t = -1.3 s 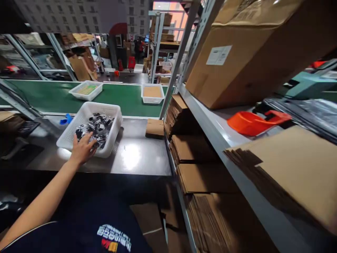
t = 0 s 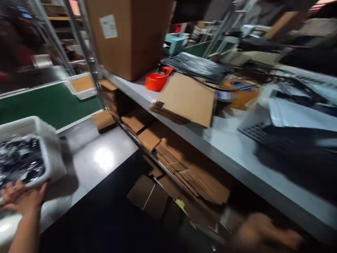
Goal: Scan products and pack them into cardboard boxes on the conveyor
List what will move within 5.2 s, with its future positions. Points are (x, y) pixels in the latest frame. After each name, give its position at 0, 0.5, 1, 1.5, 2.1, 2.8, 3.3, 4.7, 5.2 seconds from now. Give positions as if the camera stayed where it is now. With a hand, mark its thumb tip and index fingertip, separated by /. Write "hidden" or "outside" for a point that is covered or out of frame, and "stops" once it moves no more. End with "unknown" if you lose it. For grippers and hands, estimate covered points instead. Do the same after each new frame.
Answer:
large white plastic basket: (24, 160) (12, 155) outside stops
brown cardboard box: hidden (255, 238) (93, 196) (1, 199) (31, 203) (27, 203) (25, 200) outside hidden

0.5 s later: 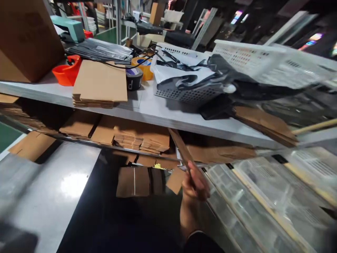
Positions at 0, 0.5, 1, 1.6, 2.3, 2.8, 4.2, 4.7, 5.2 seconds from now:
brown cardboard box: (183, 153) (50, 239) outside outside outside outside hidden hidden hidden
right hand: (184, 171)/(185, 173) outside/(117, 239) outside outside outside outside unknown

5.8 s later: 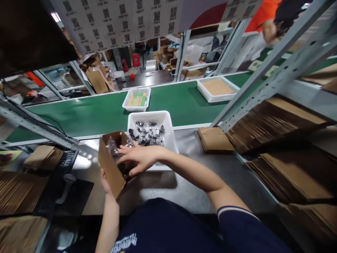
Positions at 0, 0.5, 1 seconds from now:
brown cardboard box: (116, 162) (93, 172) (119, 164)
bunch of bagged black parts: (120, 150) (88, 160) (120, 164)
left hand: (104, 166)/(113, 160) (102, 163)/(116, 157) (100, 170)/(106, 163)
right hand: (129, 174)/(116, 167) (145, 144)/(142, 133) (156, 149)/(152, 143)

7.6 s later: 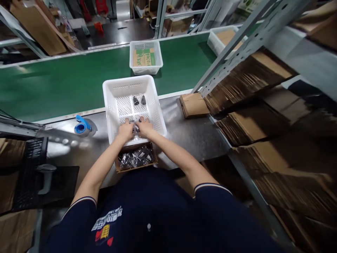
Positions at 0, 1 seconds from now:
bunch of bagged black parts: (135, 129) (131, 161)
left hand: (132, 131)/(133, 124) (126, 168)/(125, 154)
right hand: (139, 132)/(136, 124) (136, 174)/(126, 157)

